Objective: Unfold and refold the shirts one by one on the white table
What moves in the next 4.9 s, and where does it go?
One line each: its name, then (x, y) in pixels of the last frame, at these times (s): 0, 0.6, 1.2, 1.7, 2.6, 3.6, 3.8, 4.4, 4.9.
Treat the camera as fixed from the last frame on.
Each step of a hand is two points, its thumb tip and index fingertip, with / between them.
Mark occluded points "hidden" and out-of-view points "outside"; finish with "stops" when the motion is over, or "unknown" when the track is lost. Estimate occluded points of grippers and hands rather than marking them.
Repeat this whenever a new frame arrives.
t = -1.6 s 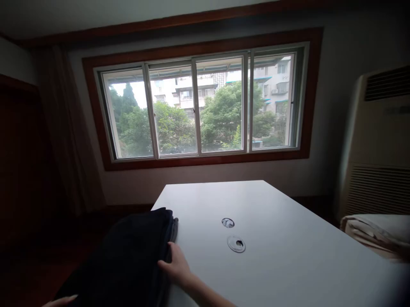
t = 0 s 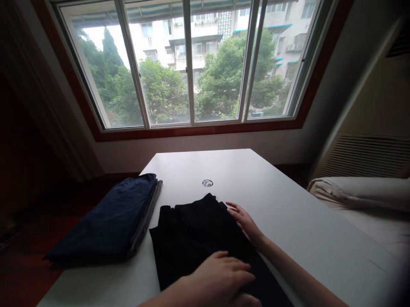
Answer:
black polo shirt: (205, 252) (214, 255) (218, 214) (217, 198) (217, 197) (226, 244) (229, 257) (229, 257) (218, 213)
left hand: outside/(262, 287) (172, 242)/(172, 225) (190, 187)/(182, 182) (190, 175)/(188, 174) (190, 192)/(189, 193) unknown
right hand: (229, 207)/(225, 203) (216, 209)/(214, 201) (231, 181)/(231, 180) (229, 171)/(230, 170) (247, 196)/(247, 197) unknown

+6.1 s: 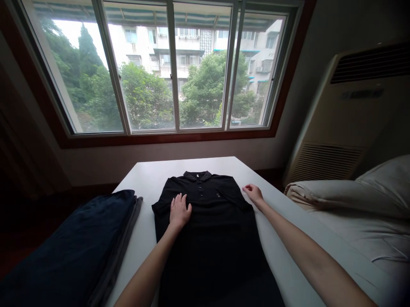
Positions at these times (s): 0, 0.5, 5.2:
black polo shirt: (210, 240) (212, 240) (219, 255)
right hand: (242, 187)/(246, 189) (238, 208)/(236, 197) (257, 190)/(263, 184)

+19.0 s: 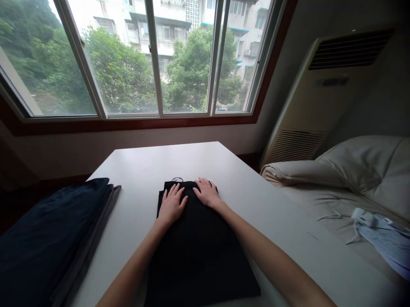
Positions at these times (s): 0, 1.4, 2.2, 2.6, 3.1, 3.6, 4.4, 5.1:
black polo shirt: (195, 243) (195, 251) (313, 237) (323, 243) (326, 243) (325, 245) (329, 246) (328, 246)
left hand: (187, 198)/(185, 190) (149, 195)/(152, 191) (150, 196)/(153, 192) (151, 197)/(154, 194) (153, 198)/(156, 195) stops
right hand: (194, 189)/(196, 182) (223, 226)/(222, 209) (341, 225)/(333, 222) (264, 223)/(261, 209) (283, 246)/(270, 226) (322, 273)/(289, 249) (272, 204)/(263, 196) (268, 208)/(259, 199)

